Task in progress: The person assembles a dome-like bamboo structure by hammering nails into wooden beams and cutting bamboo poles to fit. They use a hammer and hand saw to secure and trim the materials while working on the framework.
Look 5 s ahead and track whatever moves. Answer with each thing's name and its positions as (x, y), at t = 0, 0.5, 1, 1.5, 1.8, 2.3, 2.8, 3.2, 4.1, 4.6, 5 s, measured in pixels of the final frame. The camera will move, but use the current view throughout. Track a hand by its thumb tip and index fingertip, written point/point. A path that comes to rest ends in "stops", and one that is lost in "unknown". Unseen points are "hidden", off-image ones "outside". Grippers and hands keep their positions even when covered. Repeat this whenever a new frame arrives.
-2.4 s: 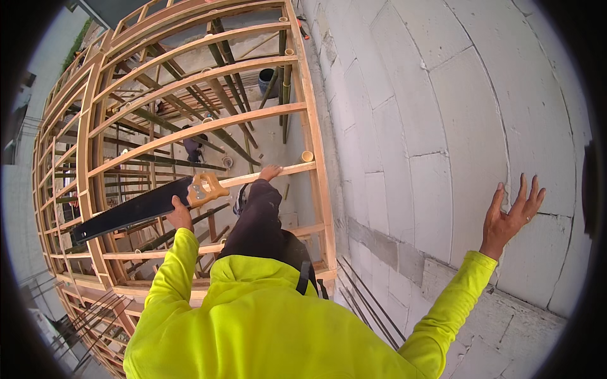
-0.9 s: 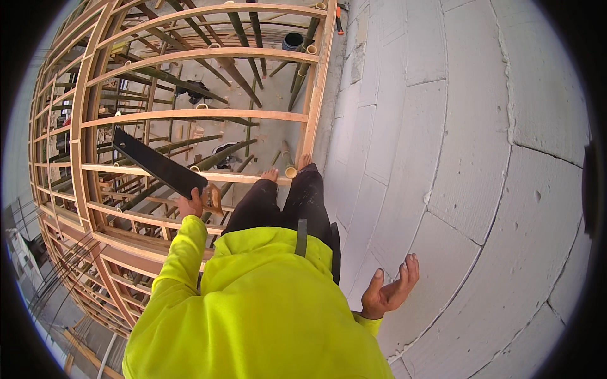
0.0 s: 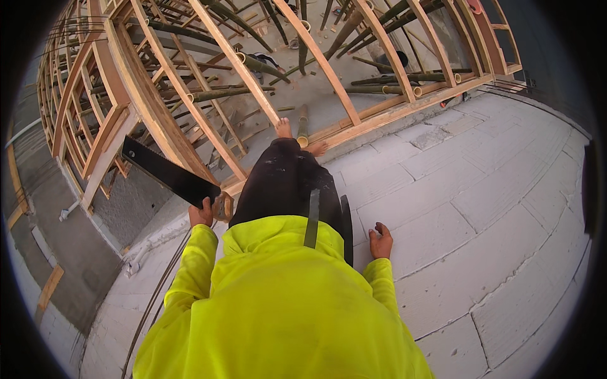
hand saw with wooden handle: (178, 178) (179, 217) (220, 246) (219, 255) (227, 259) (233, 271) (241, 288) (238, 284) (231, 271) (224, 266) (222, 278)
left hand: (208, 196)/(204, 195) (209, 222)/(208, 223) (250, 247)/(249, 251) (244, 251)/(246, 254) (248, 254)/(255, 259) (252, 262)/(255, 264) (254, 273)/(258, 273) (253, 272)/(255, 272) (247, 260)/(250, 260) (239, 259)/(245, 260) (234, 263)/(237, 263)
right hand: (372, 230)/(378, 223) (384, 230)/(386, 222) (415, 223)/(415, 215) (420, 209)/(420, 201) (427, 194)/(427, 185) (415, 158)/(414, 147) (413, 152)/(412, 140) (410, 151)/(409, 140) (383, 170)/(383, 158) (351, 146)/(349, 134) (363, 144)/(362, 133)

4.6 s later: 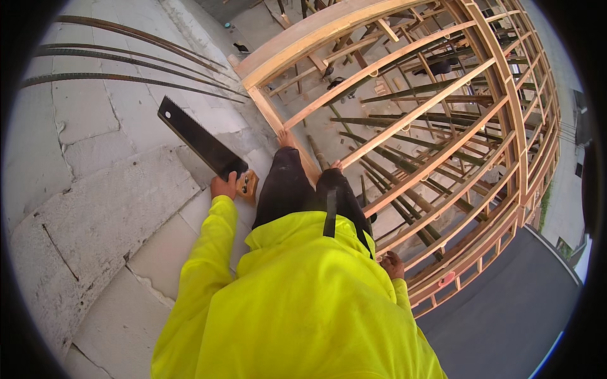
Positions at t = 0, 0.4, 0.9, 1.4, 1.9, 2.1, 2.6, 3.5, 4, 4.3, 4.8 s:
hand saw with wooden handle: (208, 148) (199, 156) (203, 122) (171, 113) (186, 99) (190, 78) (297, 72) (366, 115) (355, 109) (356, 116) (351, 139)
left hand: (233, 172)/(227, 175) (232, 172)/(226, 171) (230, 149)/(225, 147) (204, 128)/(199, 126) (217, 119)/(213, 119) (228, 102)/(224, 102) (326, 97)/(325, 100) (164, 99)/(172, 99) (160, 111)/(167, 107) (166, 111)/(173, 110) (192, 83)/(193, 88)
right hand: (384, 257)/(387, 251) (382, 261)/(384, 255) (347, 271)/(350, 266) (351, 254)/(354, 249) (343, 258)/(347, 253) (360, 232)/(366, 227) (346, 150)/(359, 133) (367, 179)/(378, 177) (355, 159)/(366, 158) (338, 169)/(348, 170) (325, 183)/(334, 188)

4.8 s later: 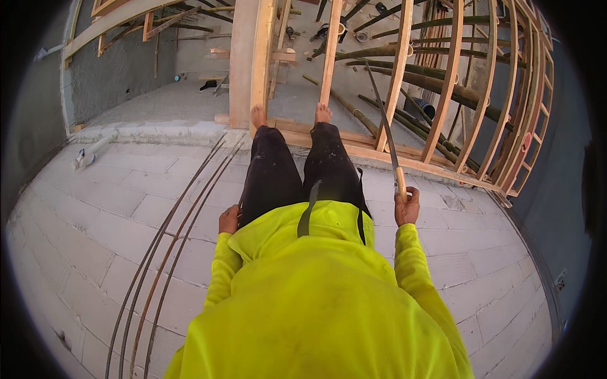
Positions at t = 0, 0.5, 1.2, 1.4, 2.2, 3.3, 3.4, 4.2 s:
hand saw with wooden handle: (389, 135) (371, 167) (353, 127) (321, 103) (279, 127) (247, 16) (247, 18) (253, 26)
left hand: (234, 207)/(237, 204) (216, 232)/(211, 229) (240, 225)/(237, 221) (236, 234)/(234, 230) (219, 263)/(225, 262) (250, 97)/(246, 94) (250, 96)/(245, 94) (259, 98)/(253, 93)
right hand: (396, 193)/(405, 189) (372, 208)/(381, 203) (359, 180)/(368, 159) (323, 130)/(328, 114) (267, 149)/(273, 146) (226, 47)/(233, 33) (227, 50)/(234, 35) (332, 109)/(339, 102)

